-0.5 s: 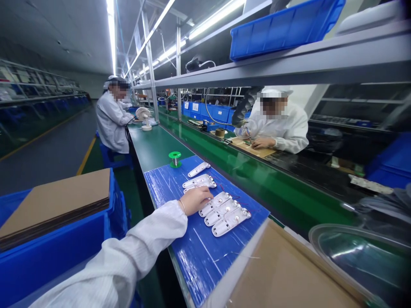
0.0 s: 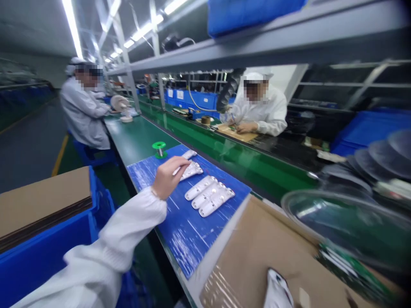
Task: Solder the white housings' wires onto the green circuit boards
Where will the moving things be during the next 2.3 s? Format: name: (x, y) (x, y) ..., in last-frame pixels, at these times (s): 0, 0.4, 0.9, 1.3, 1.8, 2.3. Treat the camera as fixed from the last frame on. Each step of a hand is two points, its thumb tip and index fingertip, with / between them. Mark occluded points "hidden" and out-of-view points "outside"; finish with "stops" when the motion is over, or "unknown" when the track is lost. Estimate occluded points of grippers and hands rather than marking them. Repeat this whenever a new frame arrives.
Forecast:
white housing with wires: (278, 291) outside outside outside outside outside
left hand: (192, 172)/(194, 167) outside outside outside outside outside

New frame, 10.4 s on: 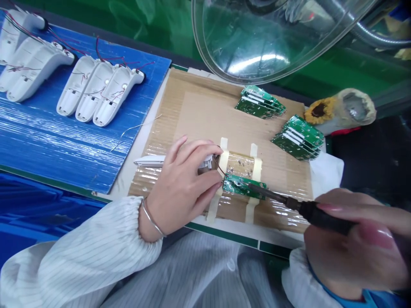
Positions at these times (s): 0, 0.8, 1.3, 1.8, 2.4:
black soldering iron: (324, 217) (311, 210) (299, 209) (341, 203) (274, 224)
white housing with wires: (172, 161) (171, 158) (171, 158) (171, 158) (223, 218)
left hand: (218, 181)/(218, 184) (219, 176)/(218, 180) (221, 173)/(219, 178) (220, 174)/(220, 176) (221, 238)/(232, 208)
right hand: (368, 216)/(347, 209) (324, 202)/(305, 198) (294, 199)/(282, 197) (332, 218)/(344, 195) (225, 240)/(267, 195)

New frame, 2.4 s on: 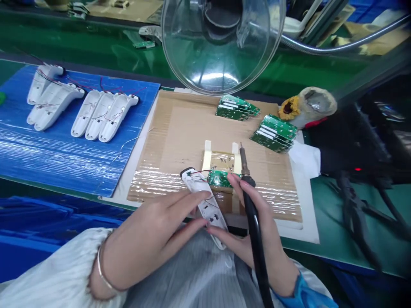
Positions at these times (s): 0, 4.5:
black soldering iron: (251, 208) (262, 178)
white housing with wires: (207, 206) (109, 25)
white housing with wires: (117, 116) (112, 109)
green circuit board: (222, 179) (105, 12)
left hand: (204, 222)/(213, 196) (128, 67)/(131, 77)
right hand: (214, 229)/(241, 182) (242, 182)/(239, 159)

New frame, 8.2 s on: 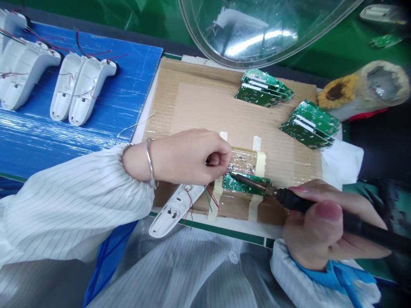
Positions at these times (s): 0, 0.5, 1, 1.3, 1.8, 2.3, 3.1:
black soldering iron: (302, 204) (310, 206) (320, 212) (341, 207) (303, 209) (328, 209) (303, 214)
white housing with wires: (177, 208) (175, 209) (176, 202) (163, 162) (170, 152) stops
left hand: (219, 168)/(218, 176) (221, 170)/(218, 175) (210, 201)/(216, 209) (202, 192)/(208, 189) (217, 176)/(216, 178) (216, 175)/(217, 178) (219, 179)/(218, 181)
right hand: (321, 196)/(298, 187) (326, 203)/(309, 192) (343, 210)/(325, 195) (335, 209)/(351, 190) (320, 201)/(296, 193) (366, 213)/(347, 198) (321, 207)/(297, 200)

